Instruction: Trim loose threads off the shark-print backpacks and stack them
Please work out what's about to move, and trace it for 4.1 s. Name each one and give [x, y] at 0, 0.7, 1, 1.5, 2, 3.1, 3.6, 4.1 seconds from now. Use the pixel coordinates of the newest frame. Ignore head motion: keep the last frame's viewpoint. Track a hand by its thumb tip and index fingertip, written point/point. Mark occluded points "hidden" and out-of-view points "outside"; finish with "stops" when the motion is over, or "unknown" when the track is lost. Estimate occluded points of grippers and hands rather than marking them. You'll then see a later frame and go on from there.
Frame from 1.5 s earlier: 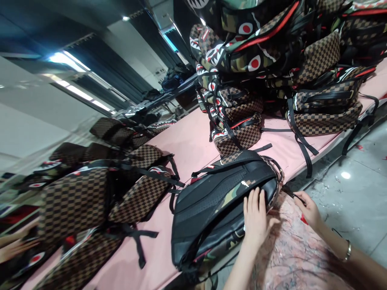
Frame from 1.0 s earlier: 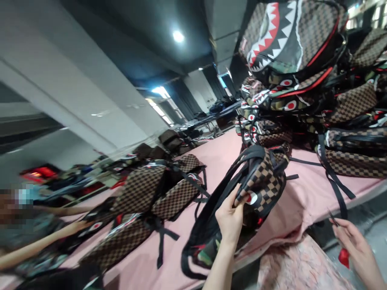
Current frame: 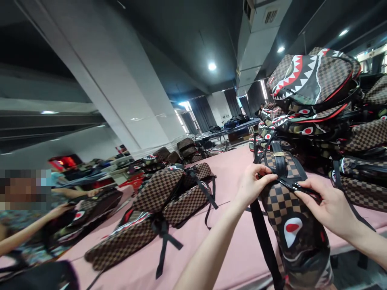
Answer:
checkered shark-print backpack: [291, 217] [297, 216] [292, 215] [280, 220] [284, 220] [284, 211] [275, 204] [278, 222]
black thread snips with red ribbon: [298, 187] [324, 187] [335, 184] [314, 192] [306, 178] [314, 185] [343, 242] [336, 229]
left hand: [274, 175]/[271, 175] [282, 170]/[278, 167] [283, 169]/[283, 152] [243, 165]/[244, 150] [278, 183]/[277, 178] [273, 177]/[277, 186] unknown
right hand: [300, 194]/[298, 188] [315, 187]/[313, 184] [337, 186]/[332, 182] [311, 194]/[310, 187] [299, 177]/[296, 177] [310, 187]/[309, 187] [333, 239]/[327, 232] [325, 233]/[321, 231]

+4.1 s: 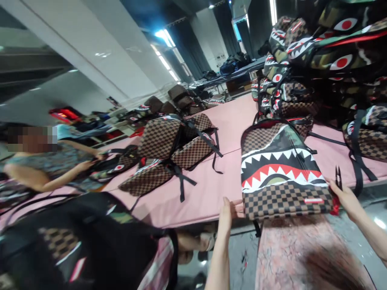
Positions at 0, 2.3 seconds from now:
right hand: [326, 182]/[320, 180] [355, 151]/[350, 145]

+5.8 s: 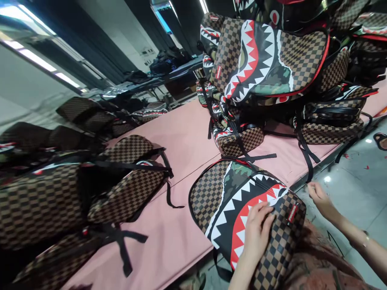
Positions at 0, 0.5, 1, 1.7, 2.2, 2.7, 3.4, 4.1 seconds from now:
black thread snips with red ribbon: [292, 197] [316, 214] [315, 206] [320, 213] [311, 231] [314, 208] [304, 196] [297, 207]
left hand: [268, 216]/[272, 210] [296, 201]/[297, 204] [282, 187]/[286, 189] [278, 194]/[283, 195] [287, 223]/[293, 222] [292, 234]/[300, 232] [274, 235]/[278, 231] [273, 237]/[276, 233]
right hand: [307, 188]/[307, 189] [314, 215]/[315, 219] [315, 208]/[314, 211] [318, 216]/[315, 214] [309, 235]/[303, 229] [316, 211]/[309, 205] [307, 199]/[302, 199] [302, 205]/[297, 203]

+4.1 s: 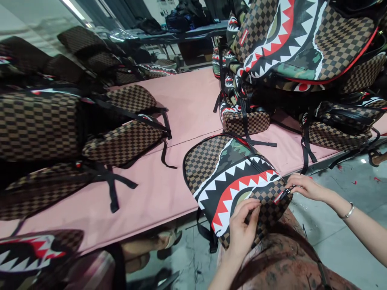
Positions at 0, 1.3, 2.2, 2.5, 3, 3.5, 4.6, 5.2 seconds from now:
black thread snips with red ribbon: [285, 193] [291, 184] [291, 183] [286, 186] [284, 189] [284, 187] [257, 156] [238, 149]
left hand: [257, 209]/[261, 207] [276, 223]/[276, 215] [274, 221]/[275, 216] [275, 222]/[276, 216] [275, 223]/[275, 216] [274, 222]/[274, 217] [250, 189]/[249, 186] [230, 147]/[229, 148]
right hand: [291, 192]/[286, 190] [294, 183]/[294, 184] [290, 185]/[290, 186] [287, 189]/[287, 189] [284, 192]/[283, 191] [285, 191]/[285, 190] [253, 155]/[255, 154] [240, 150]/[240, 150]

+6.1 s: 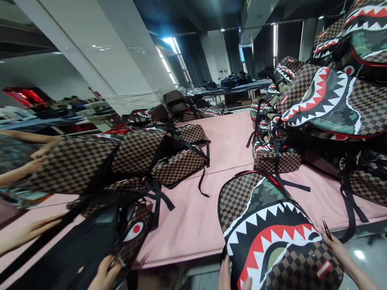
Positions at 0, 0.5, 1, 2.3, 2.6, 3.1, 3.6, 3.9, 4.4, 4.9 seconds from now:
checkered shark-print backpack: [272, 238] [297, 238] [271, 249] [262, 261] [253, 263] [246, 264] [245, 260] [245, 259] [244, 259] [245, 257]
black thread snips with red ribbon: [327, 231] [312, 241] [292, 255] [242, 235] [238, 232] [234, 230] [230, 233] [226, 239] [228, 237] [227, 246]
right hand: [322, 230]/[320, 239] [310, 222]/[294, 206] [295, 257]/[285, 250] [245, 232]/[242, 229] [242, 230]/[238, 227] [240, 225]/[234, 224] [232, 234]/[226, 233] [229, 239]/[226, 240] [231, 238]/[227, 239] [230, 245]/[226, 246]

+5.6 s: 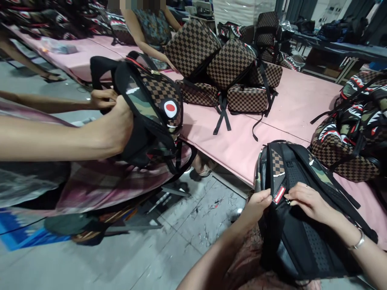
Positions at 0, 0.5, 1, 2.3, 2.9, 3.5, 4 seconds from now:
black thread snips with red ribbon: [288, 201] [301, 211] [304, 212] [302, 202] [297, 196] [291, 193] [287, 186]
left hand: [276, 198]/[282, 199] [288, 202]/[294, 198] [291, 204]/[297, 196] [289, 207]/[290, 196] [286, 206]/[289, 194] [281, 207]/[283, 198] [274, 212]/[276, 193]
right hand: [292, 201]/[285, 199] [309, 218]/[304, 208] [311, 220]/[306, 214] [306, 206]/[303, 205] [301, 200]/[298, 200] [294, 195]/[292, 195] [289, 188]/[288, 189]

